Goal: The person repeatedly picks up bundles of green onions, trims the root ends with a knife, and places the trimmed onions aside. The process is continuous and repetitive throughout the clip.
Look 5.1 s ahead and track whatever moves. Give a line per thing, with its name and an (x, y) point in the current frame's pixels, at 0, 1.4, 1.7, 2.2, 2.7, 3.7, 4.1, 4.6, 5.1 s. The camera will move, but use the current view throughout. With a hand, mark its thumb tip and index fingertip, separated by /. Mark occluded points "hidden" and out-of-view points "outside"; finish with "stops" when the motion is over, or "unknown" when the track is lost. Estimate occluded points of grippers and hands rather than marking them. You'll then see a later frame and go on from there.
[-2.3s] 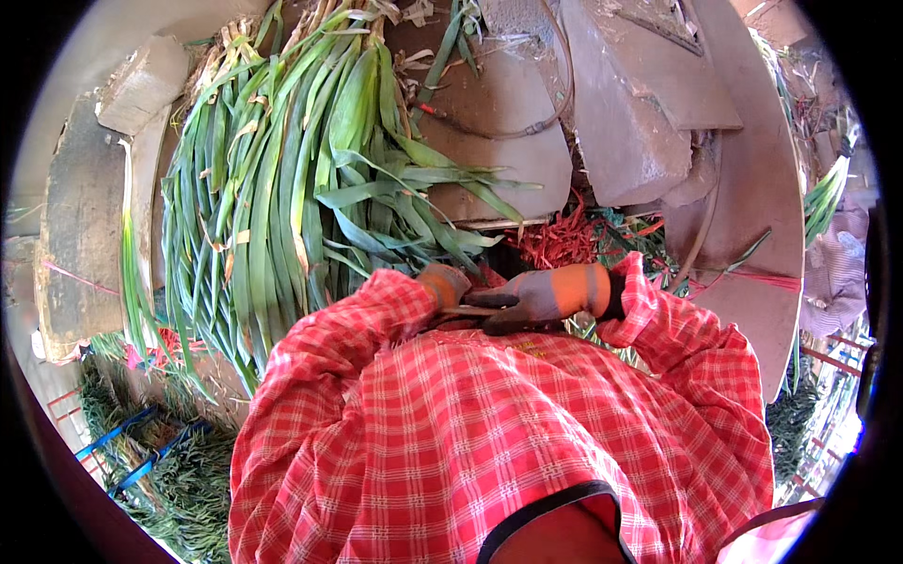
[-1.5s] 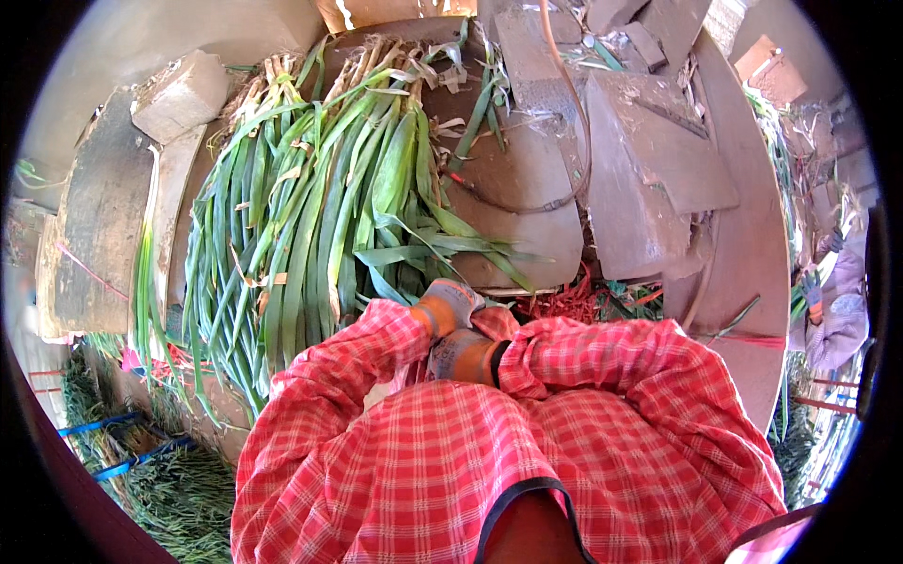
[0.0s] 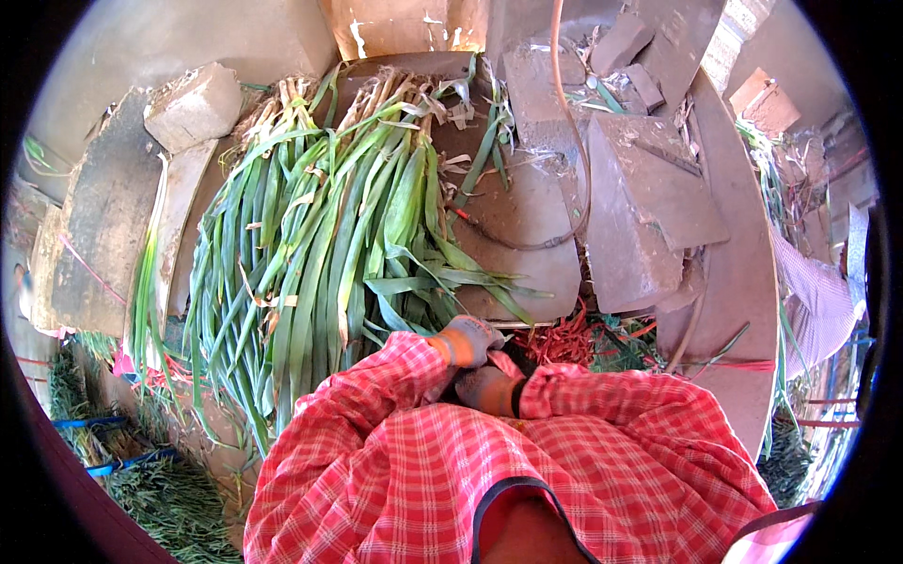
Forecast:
red-handled air gun with hose: (461, 214) (461, 214) (468, 222) (505, 222) (482, 245) (469, 180) (485, 172) (483, 203) (476, 154)
green onion: hidden (422, 158) (422, 158) (423, 157) (454, 215) (462, 195) (459, 188) (452, 187) (456, 194)
left hand: (480, 358)/(493, 346) (474, 370)/(477, 357) (494, 312)/(494, 290) (423, 191)/(422, 161) (448, 246)/(433, 223) (460, 247)/(447, 235) (452, 233)/(443, 223) (448, 235)/(440, 225) (459, 253)/(439, 231)
right hand: (460, 394)/(461, 388) (474, 237)/(483, 201) (482, 229)/(483, 213) (504, 244)/(513, 218) (482, 269)/(480, 231) (475, 196)/(479, 172) (480, 194)/(485, 167) (486, 226)/(489, 191) (480, 167)/(487, 148)

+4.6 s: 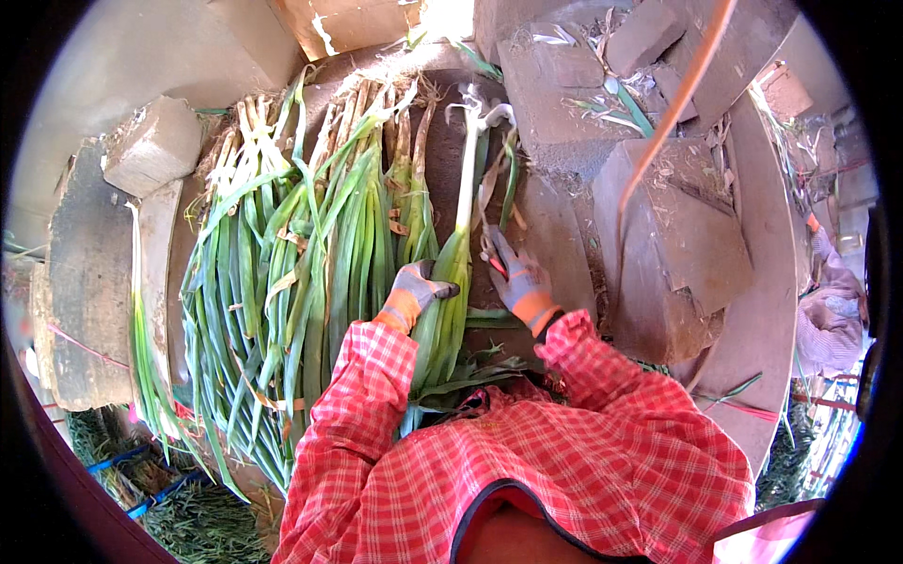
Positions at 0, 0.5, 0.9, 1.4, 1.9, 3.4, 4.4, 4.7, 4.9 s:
red-handled air gun with hose: (494, 259) (480, 181) (461, 271) (459, 284) (444, 139) (417, 235) (399, 187) (394, 109) (400, 154)
green onion: (457, 247) (462, 256) (451, 225) stops
green onion: (418, 197) (418, 197) (418, 197) (421, 230) (422, 217) (452, 195) stops
left hand: (454, 287)/(443, 270) (467, 301)/(442, 273) (437, 308)/(417, 276) (441, 298)/(442, 286) (432, 294)/(423, 259) (367, 246)/(342, 210) (356, 235)/(363, 211) (377, 232)/(364, 219) (392, 220)/(372, 209)
right hand: (495, 271)/(498, 231) (483, 190)/(489, 165) (468, 282)/(458, 239) (473, 296)/(454, 256) (440, 157)/(441, 132) (428, 250)/(416, 207) (403, 196)/(397, 164) (392, 122)/(394, 104) (404, 160)/(400, 133)

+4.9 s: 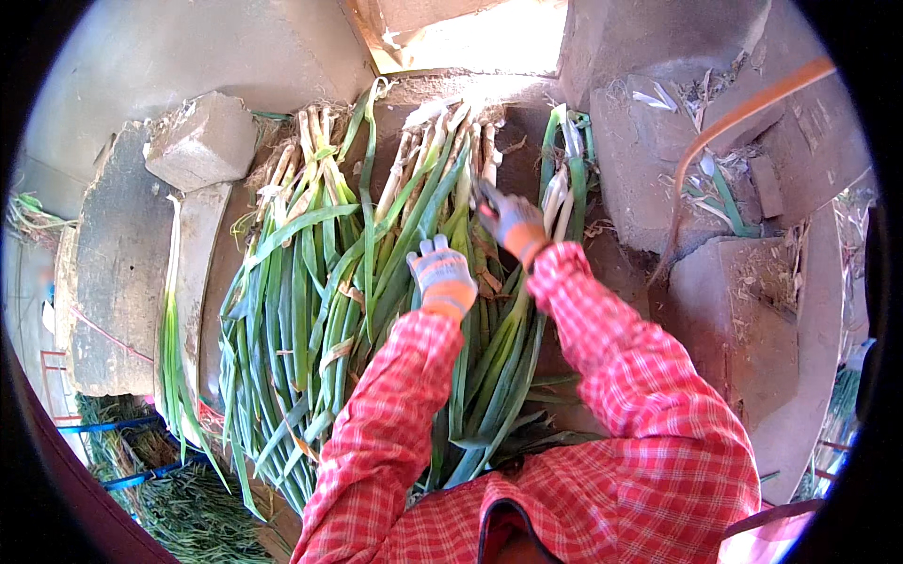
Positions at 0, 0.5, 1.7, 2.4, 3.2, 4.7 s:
red-handled air gun with hose: (483, 206) (508, 311) (496, 238) (550, 285) hidden hidden
green onion: (543, 233) (543, 233) (543, 233) (530, 278) (526, 243) (299, 409)
green onion: (457, 226) (439, 266) (436, 285) (454, 269) (407, 257) (337, 383)
left hand: (466, 279)/(444, 262) (424, 317)/(422, 310) (408, 354)/(414, 341) (458, 293)/(443, 278) (440, 269)/(432, 249) (333, 447)/(325, 419)
right hand: (485, 213)/(484, 181) (506, 328)/(505, 279) (490, 247)/(489, 210) (534, 274)/(550, 262) (465, 227)/(453, 235) (539, 107)/(547, 97)

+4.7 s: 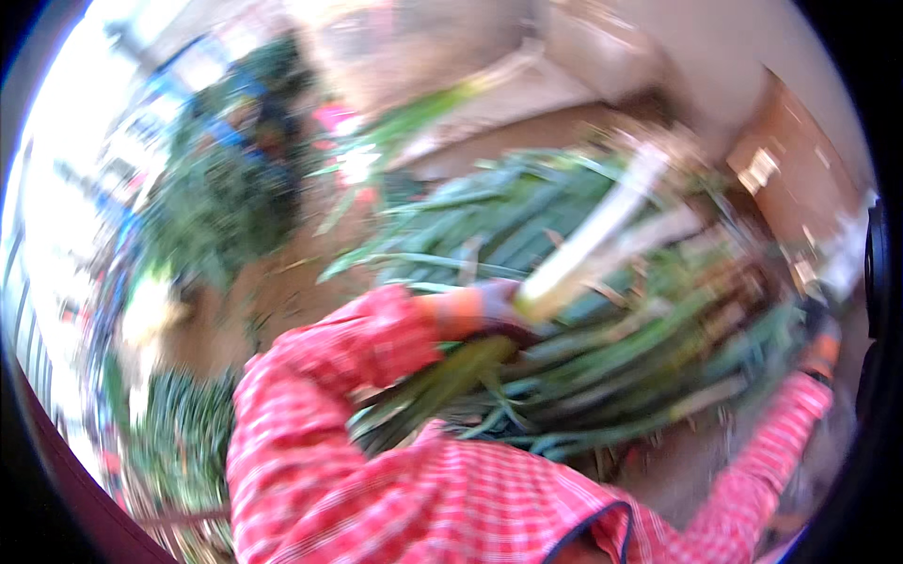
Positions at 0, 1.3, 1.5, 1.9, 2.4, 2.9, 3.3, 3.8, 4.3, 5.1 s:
red-handled air gun with hose: hidden hidden hidden hidden (636, 443) (636, 443) (636, 443) (636, 443) (638, 436) (666, 454)
green onion: hidden (721, 367) (688, 323) (691, 322) (655, 377) (533, 205) (249, 21) (439, 64) (470, 92) (470, 92)
green onion: (557, 299) (624, 260) (655, 290) (686, 313) (668, 376) (513, 196) (234, 20) (445, 59) (467, 87) (467, 87)
green onion: (529, 299) (609, 235) (634, 274) (665, 302) (641, 350) (492, 186) (219, 17) (436, 58) (445, 78) (445, 78)
left hand: (529, 344)/(533, 318) (645, 272)/(653, 253) (637, 307)/(644, 296) (664, 330)/(689, 287) (631, 383)/(666, 343) (492, 247)/(508, 192) (245, 12)/(254, 7) (437, 78)/(438, 48) (589, 189)/(615, 160) (639, 398)/(666, 359)
right hand: (779, 311)/(786, 310) (767, 345)/(761, 328) (718, 276)/(711, 264) (722, 280)/(713, 264) (789, 296)/(792, 293) (731, 273)/(750, 250) (512, 382)/(512, 364) (728, 400)/(741, 388) (630, 453)/(659, 456) (638, 457)/(673, 448)

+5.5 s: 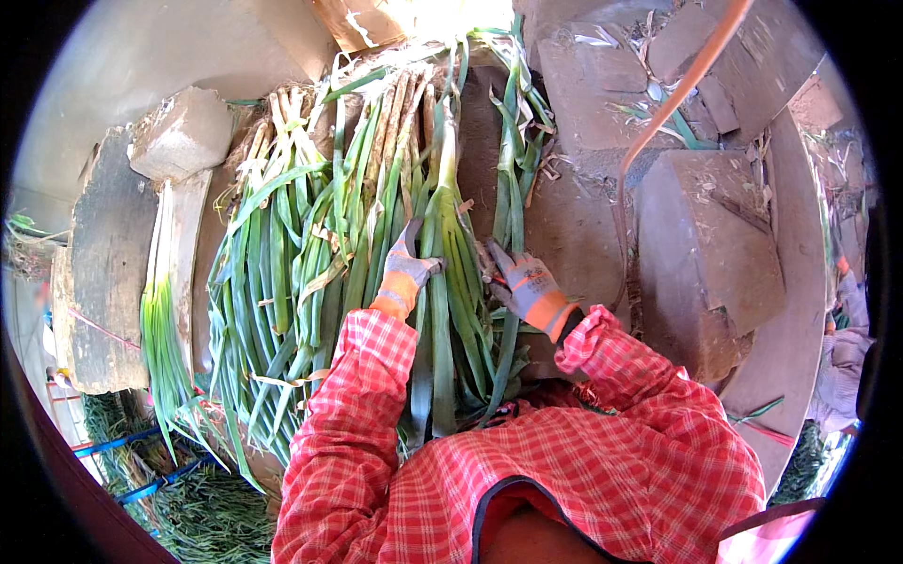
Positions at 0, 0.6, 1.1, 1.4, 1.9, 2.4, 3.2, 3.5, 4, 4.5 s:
red-handled air gun with hose: (491, 272) (461, 214) (469, 178) hidden hidden hidden hidden hidden (505, 252) (475, 304)
thick green onion: (446, 204) (443, 197) (448, 192) (454, 201) (437, 190) (366, 197) (159, 370) (160, 283) stops
left hand: (442, 264)/(420, 220) (439, 268)/(413, 228) (441, 271)/(420, 233) (441, 272)/(438, 239) (436, 221)/(410, 180) (379, 214)/(384, 204) (165, 400)/(149, 376) (135, 287)/(111, 266) (421, 268)/(420, 257) (469, 275)/(463, 271)
right hand: (494, 286)/(499, 241) (465, 226)/(468, 191) (475, 195)/(480, 166) (464, 194)/(464, 192) (437, 174)/(437, 167) (462, 13)/(443, 22) (507, 156)/(514, 141) (553, 257)/(563, 236) (530, 281)/(530, 267) (483, 322)/(484, 258)

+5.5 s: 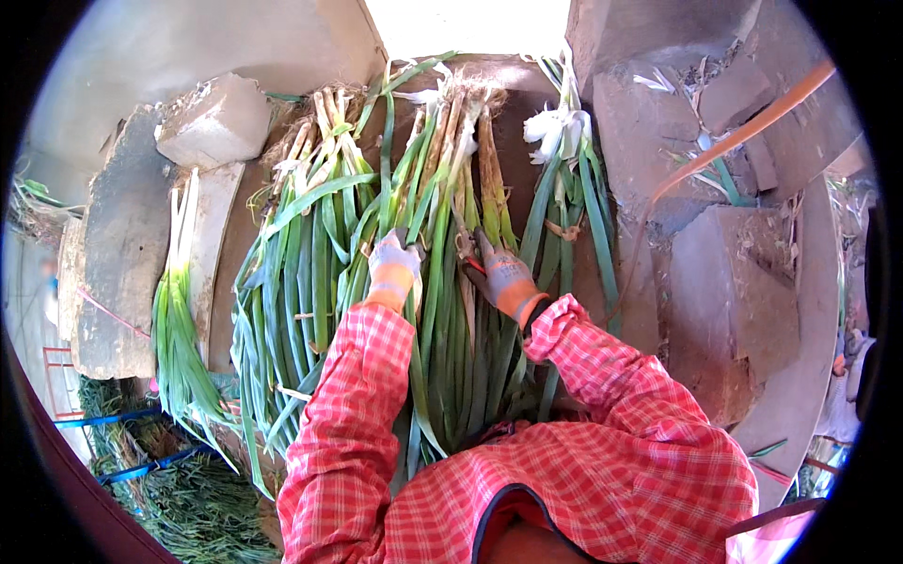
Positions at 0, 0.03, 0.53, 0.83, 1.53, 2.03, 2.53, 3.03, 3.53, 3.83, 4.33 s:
red-handled air gun with hose: (470, 257) (469, 252) (480, 146) (488, 246) (492, 283) (475, 301) (471, 255) (466, 171) (499, 290) (498, 256) (489, 239)
thin green onion: (443, 219) (443, 219) (443, 219) (441, 215) (500, 303) stops
green onion: hidden hidden hidden hidden (437, 229) (429, 230) (436, 222) (439, 235) (444, 299) (455, 331) (461, 331)
left hand: (414, 247)/(403, 234) (415, 247)/(402, 233) (451, 267)/(440, 235) (440, 236)/(424, 218) (440, 301)/(424, 262) (412, 258)/(400, 238) (398, 237)/(413, 207) (432, 262)/(423, 241) (431, 343)/(430, 316) (446, 380)/(439, 347) (455, 380)/(451, 347)
right hand: (469, 267)/(483, 229) (469, 262)/(484, 225) (474, 151)/(491, 134) (489, 258)/(499, 218) (494, 299)/(503, 255) (477, 318)/(486, 271) (472, 266)/(482, 227) (466, 178)/(480, 163) (503, 308)/(516, 263) (498, 270)/(511, 234) (492, 257)/(499, 216)

